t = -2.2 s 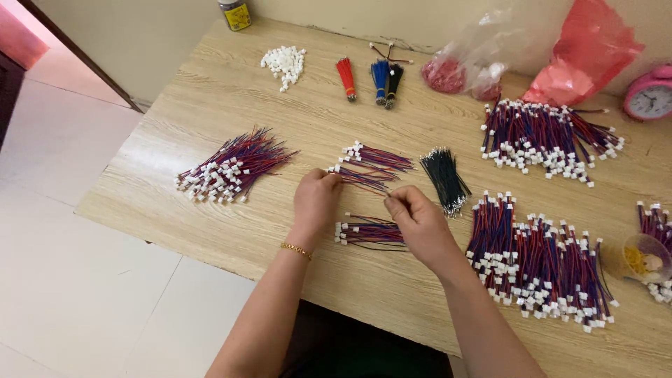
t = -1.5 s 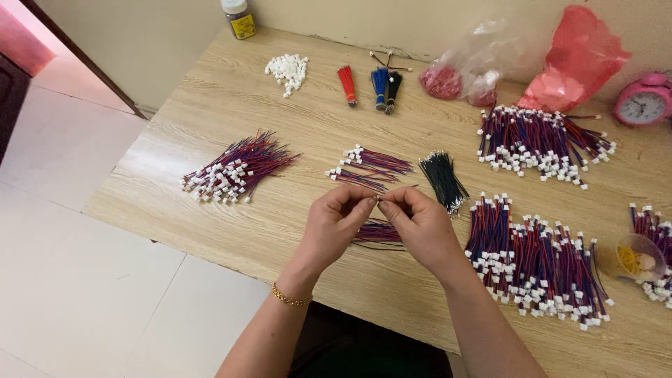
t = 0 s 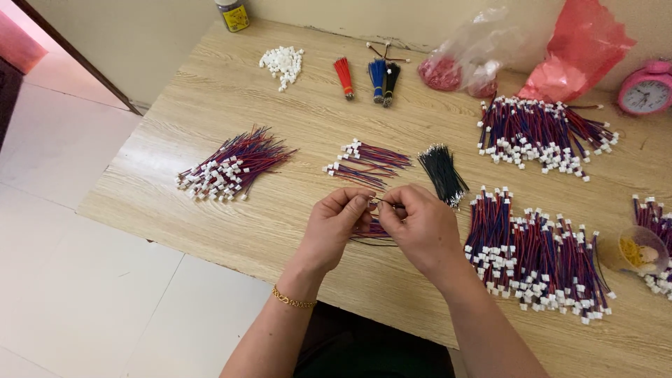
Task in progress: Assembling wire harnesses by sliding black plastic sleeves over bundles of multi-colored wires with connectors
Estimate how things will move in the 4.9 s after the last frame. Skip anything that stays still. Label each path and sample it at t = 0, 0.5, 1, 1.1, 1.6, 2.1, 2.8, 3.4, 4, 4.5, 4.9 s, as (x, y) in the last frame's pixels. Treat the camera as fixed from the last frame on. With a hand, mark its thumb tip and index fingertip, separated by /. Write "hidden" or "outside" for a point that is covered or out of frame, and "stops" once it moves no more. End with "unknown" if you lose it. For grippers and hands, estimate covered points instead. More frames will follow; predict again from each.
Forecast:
small bunch of black wires: hidden hidden hidden hidden hidden hidden hidden hidden hidden (450, 162) (467, 139)
single black wire: hidden hidden (384, 191) (386, 190) (382, 191) (386, 203) (385, 202) (383, 205) hidden hidden hidden
red and blue wires with white connector: hidden hidden (357, 180) (358, 179) (358, 182) (375, 207) (374, 207) (374, 210) (378, 210) hidden hidden
left hand: (364, 198)/(371, 196) (364, 201)/(369, 200) (333, 174)/(333, 168) (333, 174)/(332, 171) (340, 189)/(339, 181) (363, 202)/(367, 194) (360, 202)/(366, 194) (367, 208)/(371, 200) (355, 208)/(357, 205) stops
right hand: (381, 207)/(384, 207) (375, 201)/(374, 201) (383, 197)/(382, 192) (386, 195)/(384, 191) (383, 196)/(383, 194) (380, 203)/(381, 202) (378, 202)/(381, 202) (373, 206)/(376, 206) (443, 168)/(456, 163) (440, 156)/(451, 168) (467, 142)/(463, 151)

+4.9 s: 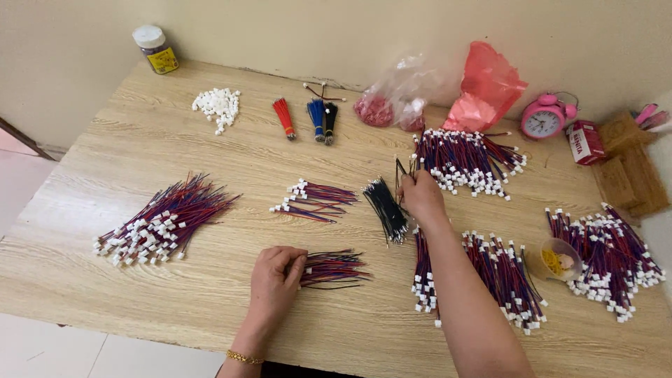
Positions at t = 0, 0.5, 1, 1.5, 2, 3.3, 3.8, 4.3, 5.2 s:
small bunch of black wires: (405, 173) (412, 168) (413, 167) (424, 144) hidden (327, 240) (326, 255) (328, 255) (333, 247)
single black wire: hidden hidden (400, 172) (408, 185) stops
red and blue wires with white connector: hidden hidden hidden hidden (298, 222) (310, 247) (328, 249) (332, 248) (319, 258)
left hand: (303, 257)/(306, 255) (304, 259)/(306, 257) (304, 259)/(307, 257) (299, 255)/(299, 245) (337, 253)/(343, 227) (303, 258)/(294, 244) (309, 259)/(307, 254) (309, 258)/(312, 253) (310, 255)/(313, 252)
right hand: (405, 177)/(403, 185) (407, 171)/(415, 171) (396, 171)/(415, 162) (416, 152)/(410, 159) (334, 268)/(336, 261) (321, 244)/(313, 243) (319, 260)/(313, 256) (317, 260)/(315, 256) (325, 256)/(324, 252)

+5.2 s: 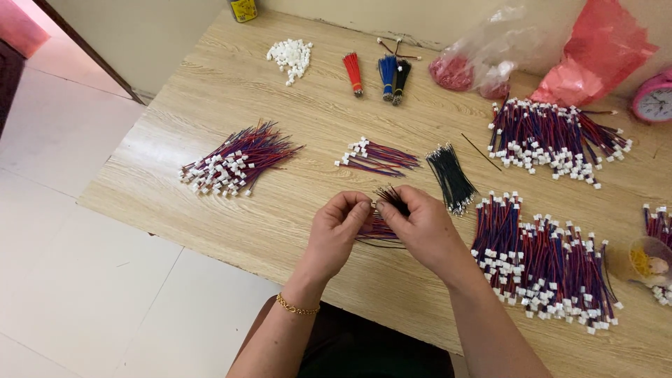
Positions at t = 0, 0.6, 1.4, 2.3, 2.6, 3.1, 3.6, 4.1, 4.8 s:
small bunch of black wires: (394, 198) (396, 202) (391, 204) (414, 169) (408, 169) (383, 188) (385, 194) (398, 195) (397, 197)
red and blue wires with white connector: (366, 168) (366, 168) (366, 168) (366, 168) (367, 169) (367, 183) (377, 198) (377, 204) (376, 204)
left hand: (368, 205)/(371, 203) (359, 201)/(368, 199) (365, 204)/(373, 201) (353, 194)/(353, 193) (341, 169)/(336, 158) (350, 191)/(350, 183) (364, 199)/(367, 196) stops
right hand: (384, 206)/(384, 202) (381, 210)/(386, 208) (378, 210)/(381, 207) (407, 172)/(398, 181) (406, 171)/(399, 180) (381, 192)/(380, 190) (381, 198)/(377, 199) (380, 205)/(380, 199) (380, 203)/(384, 202)

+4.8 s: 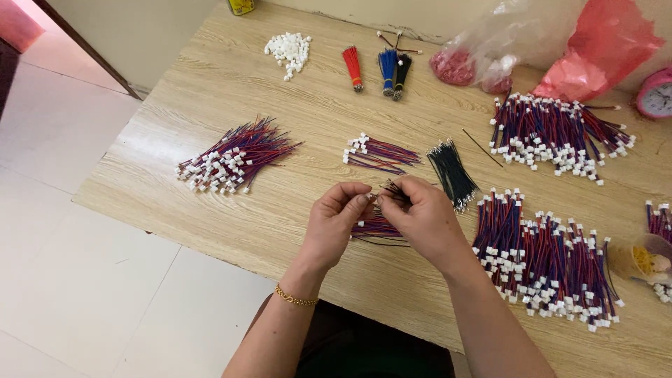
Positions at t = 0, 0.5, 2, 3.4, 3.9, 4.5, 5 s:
small bunch of black wires: (397, 193) (396, 195) (424, 164) (404, 195) (402, 195) (400, 197) (396, 197)
red and blue wires with white connector: hidden hidden (374, 166) (387, 194) (380, 200) stops
left hand: (366, 198)/(368, 192) (362, 201)/(366, 195) (351, 192)/(354, 185) (374, 198)/(376, 194) (364, 196)/(370, 189) (362, 197)/(368, 188) (369, 201)/(374, 193)
right hand: (380, 200)/(384, 199) (378, 200)/(384, 199) (415, 167)/(402, 176) (389, 199)/(386, 196) (383, 197)/(385, 196) (382, 204)/(386, 199) (383, 204)/(385, 198)

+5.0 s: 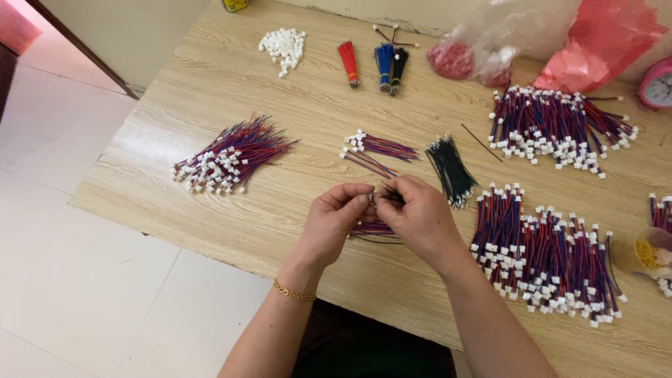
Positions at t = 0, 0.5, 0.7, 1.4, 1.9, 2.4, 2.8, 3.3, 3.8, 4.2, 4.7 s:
small bunch of black wires: (392, 194) (411, 169) (409, 165) (382, 185) (386, 187) (399, 191) (399, 195) (396, 192) (417, 166) (408, 175) (407, 185)
red and blue wires with white connector: (368, 165) (368, 165) (370, 167) (367, 188) (379, 196) (376, 197) (375, 198) (377, 197) stops
left hand: (365, 198)/(370, 191) (352, 184)/(355, 179) (342, 160)/(338, 151) (355, 189)/(354, 177) (369, 195)/(370, 193) (361, 194)/(365, 185) (361, 194)/(365, 185) (369, 195)/(370, 187) (347, 177)/(346, 172) (346, 156)/(343, 151) (331, 167)/(332, 158)
right hand: (379, 201)/(381, 195) (402, 172)/(394, 178) (406, 169)/(399, 174) (381, 190)/(378, 189) (383, 191)/(377, 192) (383, 197)/(387, 192) (382, 198)/(385, 198) (379, 197)/(384, 197) (407, 168)/(397, 177) (399, 177)/(395, 181) (388, 187)/(388, 187)

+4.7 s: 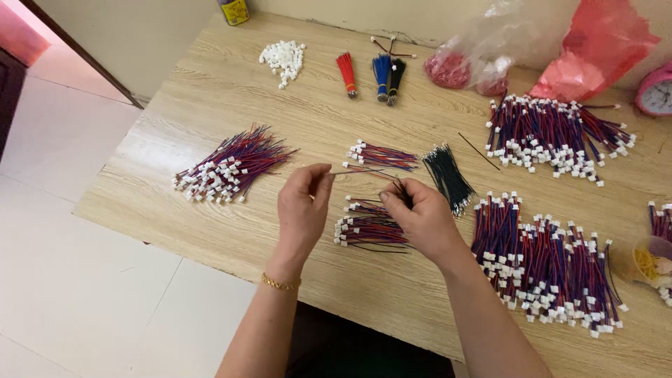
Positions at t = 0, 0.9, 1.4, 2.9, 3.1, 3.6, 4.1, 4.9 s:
small bunch of black wires: (402, 193) (395, 200) (388, 199) (389, 202) (386, 195) (395, 196) (390, 197) (406, 175)
red and blue wires with white connector: (359, 173) (375, 205) (374, 200) hidden hidden hidden hidden hidden
red and blue wires with white connector: (371, 170) (371, 170) (371, 170) (378, 199) (377, 197) (373, 198) (376, 196) (381, 196)
left hand: (328, 176)/(329, 167) (361, 199)/(366, 195) (367, 202)/(370, 196) (368, 197)/(371, 192) (367, 197)/(372, 195) (359, 196)/(366, 190) (367, 199)/(373, 192) (362, 164)/(364, 159)
right hand: (384, 195)/(384, 196) (380, 201)/(380, 201) (374, 201)/(377, 202) (380, 202)/(376, 200) (380, 196)/(377, 195) (378, 201)/(378, 197) (377, 200)/(379, 200) (403, 179)/(401, 183)

